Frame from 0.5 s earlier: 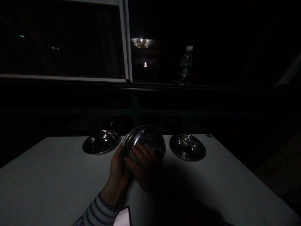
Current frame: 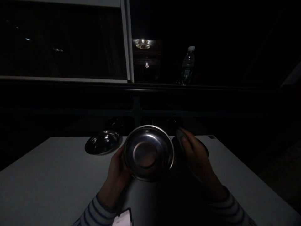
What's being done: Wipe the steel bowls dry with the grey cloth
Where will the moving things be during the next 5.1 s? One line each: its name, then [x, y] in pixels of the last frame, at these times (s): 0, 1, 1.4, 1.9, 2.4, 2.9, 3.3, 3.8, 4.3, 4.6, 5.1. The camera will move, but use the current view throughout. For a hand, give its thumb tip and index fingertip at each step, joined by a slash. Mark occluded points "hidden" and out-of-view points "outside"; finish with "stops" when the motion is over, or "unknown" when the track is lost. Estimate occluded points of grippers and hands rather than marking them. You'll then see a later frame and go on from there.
steel bowl: [149, 153] [146, 156] [146, 162] [146, 164] [144, 166] stops
grey cloth: [180, 137] hidden hidden hidden [172, 167] [151, 151] [150, 154] [150, 158] [148, 153] [141, 155] [143, 163]
left hand: [129, 146]/[131, 147] [141, 152]/[140, 163] [152, 167]/[152, 171] [157, 181]/[158, 178] [158, 174]/[159, 167] [148, 152]/[144, 153] [146, 153]/[148, 149] [143, 152]/[145, 152] [141, 151]/[142, 145] [139, 146]/[139, 148] [132, 143]/[137, 144]
right hand: [182, 138]/[178, 129] [182, 165]/[177, 161] [185, 163]/[179, 160] [182, 171]/[176, 169] [175, 165]/[168, 165] [155, 155]/[152, 144] [158, 150]/[152, 147] [153, 158]/[153, 142] [157, 152]/[154, 145] [145, 166]/[146, 148] [155, 150]/[151, 149]

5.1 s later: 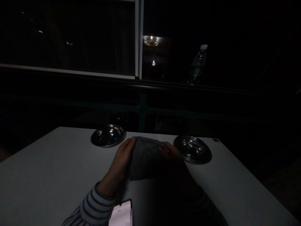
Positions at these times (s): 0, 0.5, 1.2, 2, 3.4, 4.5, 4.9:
grey cloth: [147, 158] [148, 153] [150, 146] [159, 152] [149, 164] [155, 154] [155, 153]
left hand: [138, 138]/[141, 139] [141, 141]/[143, 141] [149, 146]/[147, 140] [134, 142]/[132, 140] [151, 151]/[150, 152] [131, 143]/[129, 137] [129, 140]/[129, 143]
right hand: [159, 147]/[155, 146] [162, 148]/[162, 138] [149, 158]/[144, 152] [187, 138]/[183, 136] [152, 163]/[152, 163] [183, 144]/[179, 138] [187, 140]/[183, 140]

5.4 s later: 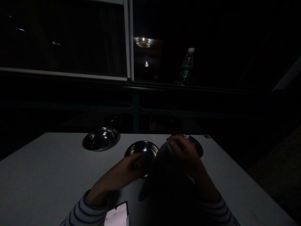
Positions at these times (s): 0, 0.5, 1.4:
grey cloth: [162, 168] [160, 163] [141, 169]
left hand: [147, 170]/[151, 158] [155, 173]/[161, 166] [141, 154]/[146, 150]
right hand: [171, 141]/[167, 141] [172, 147]/[164, 140] [153, 163]/[148, 155]

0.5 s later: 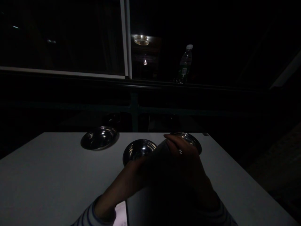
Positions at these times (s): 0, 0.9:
grey cloth: [159, 161] [140, 167]
left hand: [154, 171]/[159, 164] [139, 152]/[145, 148]
right hand: [170, 145]/[162, 138] [151, 161]/[147, 153]

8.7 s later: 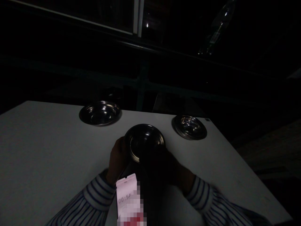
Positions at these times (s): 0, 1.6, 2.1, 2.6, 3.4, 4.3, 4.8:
steel bowl: [145, 144] [148, 145] [149, 146] [149, 145] [152, 145] [148, 144] [149, 144]
grey cloth: [151, 157] [161, 143] [161, 146] [162, 145] [158, 138] [162, 144] [158, 140]
left hand: [127, 141]/[127, 138] [141, 153]/[133, 138] unknown
right hand: [147, 164]/[145, 154] [161, 147]/[164, 131] [161, 147]/[163, 131] [162, 147]/[164, 131] [159, 140]/[158, 130] [163, 142]/[164, 129] [159, 140]/[160, 128]

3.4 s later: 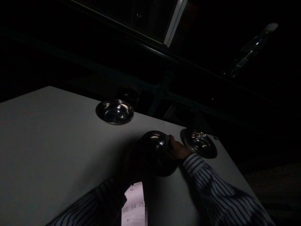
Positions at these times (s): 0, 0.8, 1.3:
grey cloth: [166, 147] [171, 154] [166, 149]
right hand: [168, 150]/[167, 138] [172, 153]/[174, 140] [168, 149]/[169, 137]

